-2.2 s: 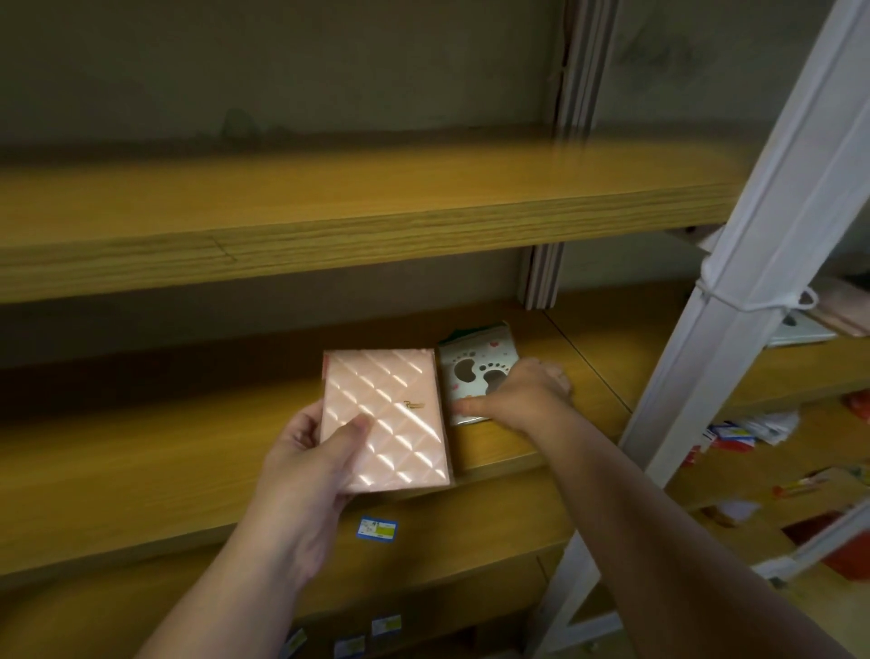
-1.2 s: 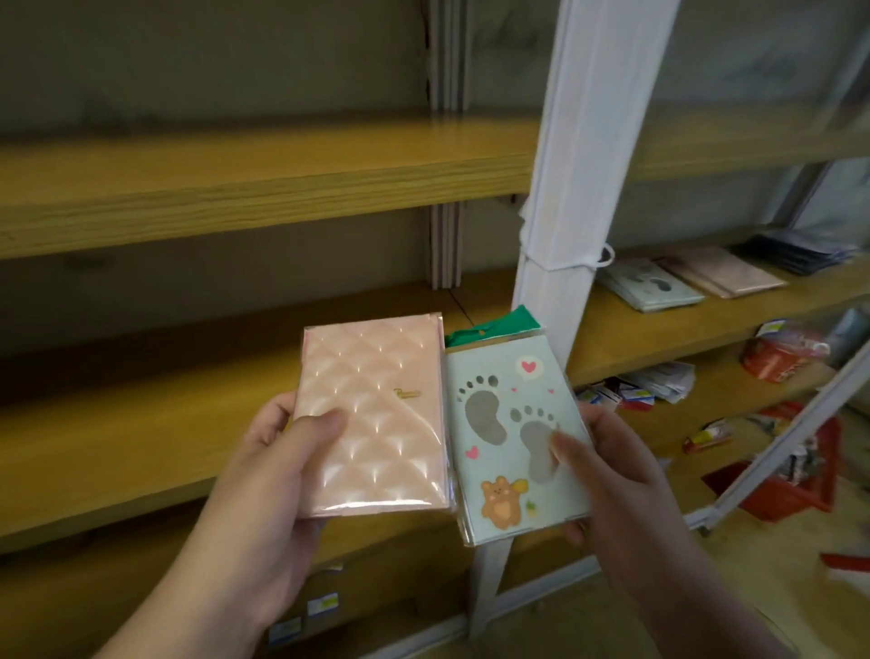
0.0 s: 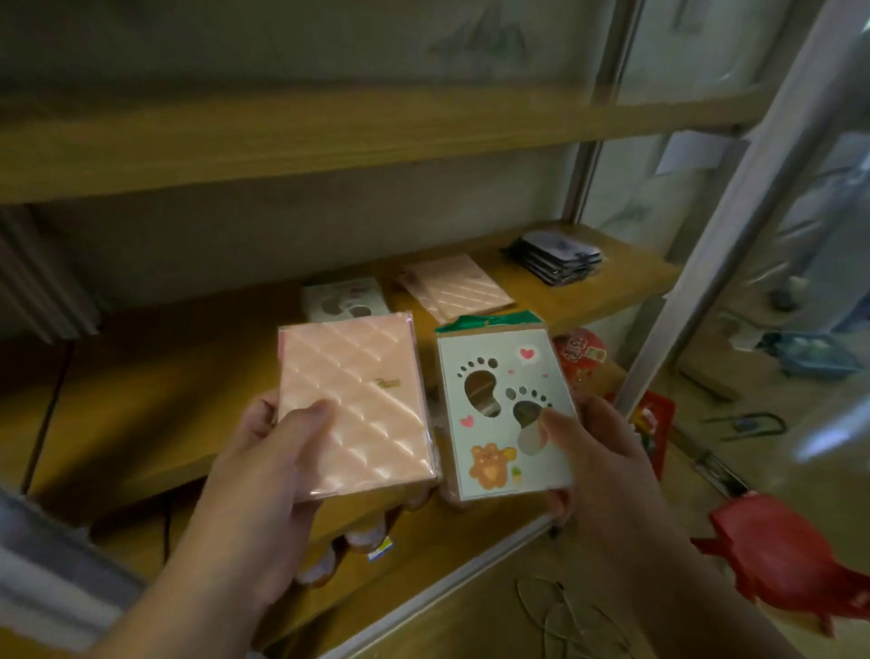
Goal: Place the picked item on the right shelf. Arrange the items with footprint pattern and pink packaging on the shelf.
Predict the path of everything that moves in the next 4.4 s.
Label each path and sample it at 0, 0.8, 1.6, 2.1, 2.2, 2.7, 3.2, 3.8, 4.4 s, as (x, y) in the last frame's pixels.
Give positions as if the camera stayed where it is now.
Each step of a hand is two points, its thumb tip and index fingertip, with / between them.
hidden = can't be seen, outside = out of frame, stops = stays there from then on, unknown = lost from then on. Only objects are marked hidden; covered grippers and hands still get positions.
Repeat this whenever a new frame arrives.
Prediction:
pink quilted card holder: (356, 404) (469, 275) (460, 278) stops
footprint pattern card holder: (506, 408) (566, 294) (541, 288) (386, 284) (365, 294) (347, 309) (347, 305) hidden hidden
stack of footprint card holders: (345, 302) (345, 302) (345, 302) (345, 302) (345, 302) (345, 302) (347, 309) (353, 313) (360, 284)
left hand: (322, 404)/(313, 383) (459, 273)/(448, 264) (441, 289)/(418, 265) (393, 347)/(374, 315) (375, 349)/(349, 314) (337, 348)/(324, 320) (333, 304)/(325, 300) (334, 294)/(331, 307) (351, 302)/(316, 279)
right hand: (541, 406)/(537, 400) (588, 291)/(583, 288) (568, 279)/(564, 277) (411, 270)/(400, 278) (387, 279)/(382, 289) (369, 296)/(390, 302) (361, 313)/(360, 298) (366, 320)/(373, 297) (361, 291)/(376, 261)

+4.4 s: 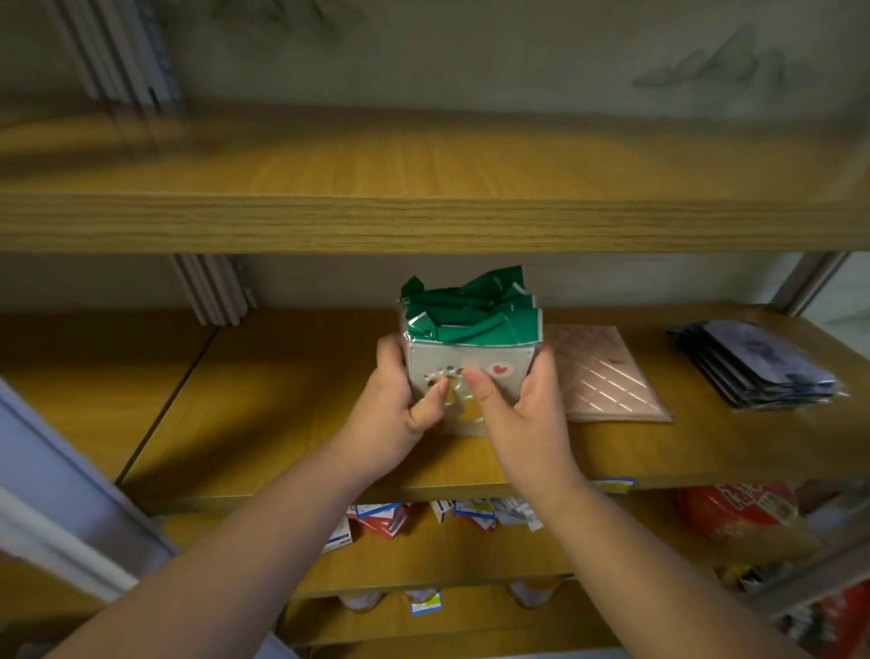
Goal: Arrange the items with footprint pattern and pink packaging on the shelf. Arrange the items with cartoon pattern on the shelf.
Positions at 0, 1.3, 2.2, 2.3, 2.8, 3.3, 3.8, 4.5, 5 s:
stack of footprint card holders: (470, 360) (446, 373) stops
stack of pink quilted card holders: (601, 375) (601, 375) (579, 369) (580, 372) (622, 377) (638, 351) (628, 346) (585, 373) (573, 370)
left hand: (453, 380)/(424, 340) (438, 366)/(408, 400) (600, 372)/(592, 366) (593, 362)/(560, 366) (641, 360)/(613, 351) (658, 385)/(593, 329) (647, 366)/(607, 349) (600, 359)/(561, 376) (718, 335)/(693, 344)
right hand: (467, 373)/(497, 337) (448, 369)/(457, 390) (610, 373)/(603, 385) (611, 375)/(614, 389) (658, 361)/(651, 348) (675, 380)/(694, 323) (659, 351)/(664, 333) (613, 359)/(606, 363) (752, 327)/(743, 317)

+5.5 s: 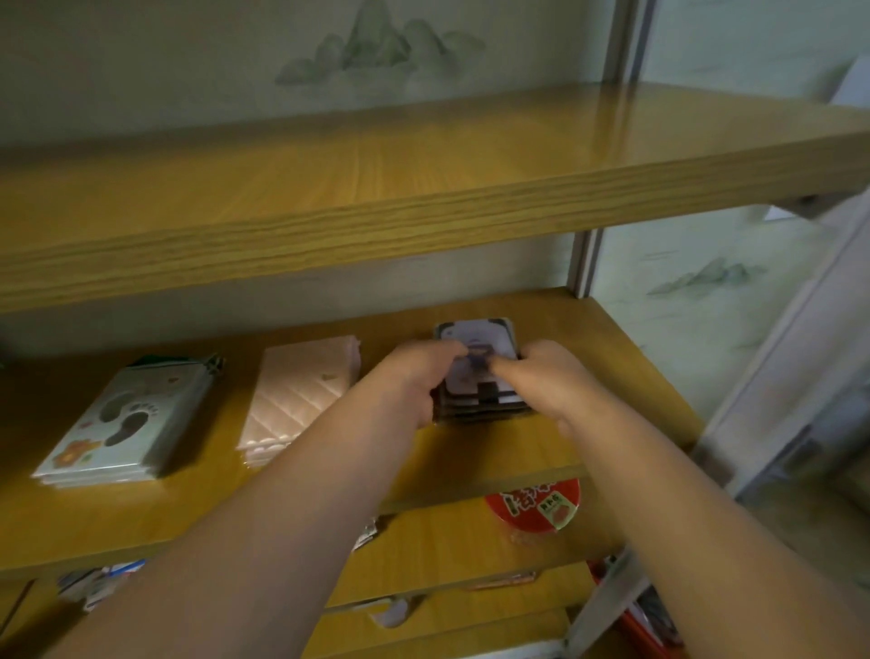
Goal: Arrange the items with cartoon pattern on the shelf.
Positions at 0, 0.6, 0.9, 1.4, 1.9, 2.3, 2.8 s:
stack of purple cartoon card holders: (480, 367) (501, 355) (506, 345) (510, 351) (510, 330) (509, 361) (505, 367)
left hand: (466, 356)/(474, 365) (488, 376)/(472, 329) (488, 380)/(477, 313) (491, 399)/(471, 335) (496, 373)/(483, 333) (502, 361)/(499, 371) (474, 343)/(454, 353)
right hand: (486, 356)/(492, 372) (499, 372)/(500, 351) (499, 373)/(515, 322) (504, 389)/(528, 335) (515, 360)/(516, 331) (507, 359)/(511, 360) (509, 339)/(546, 340)

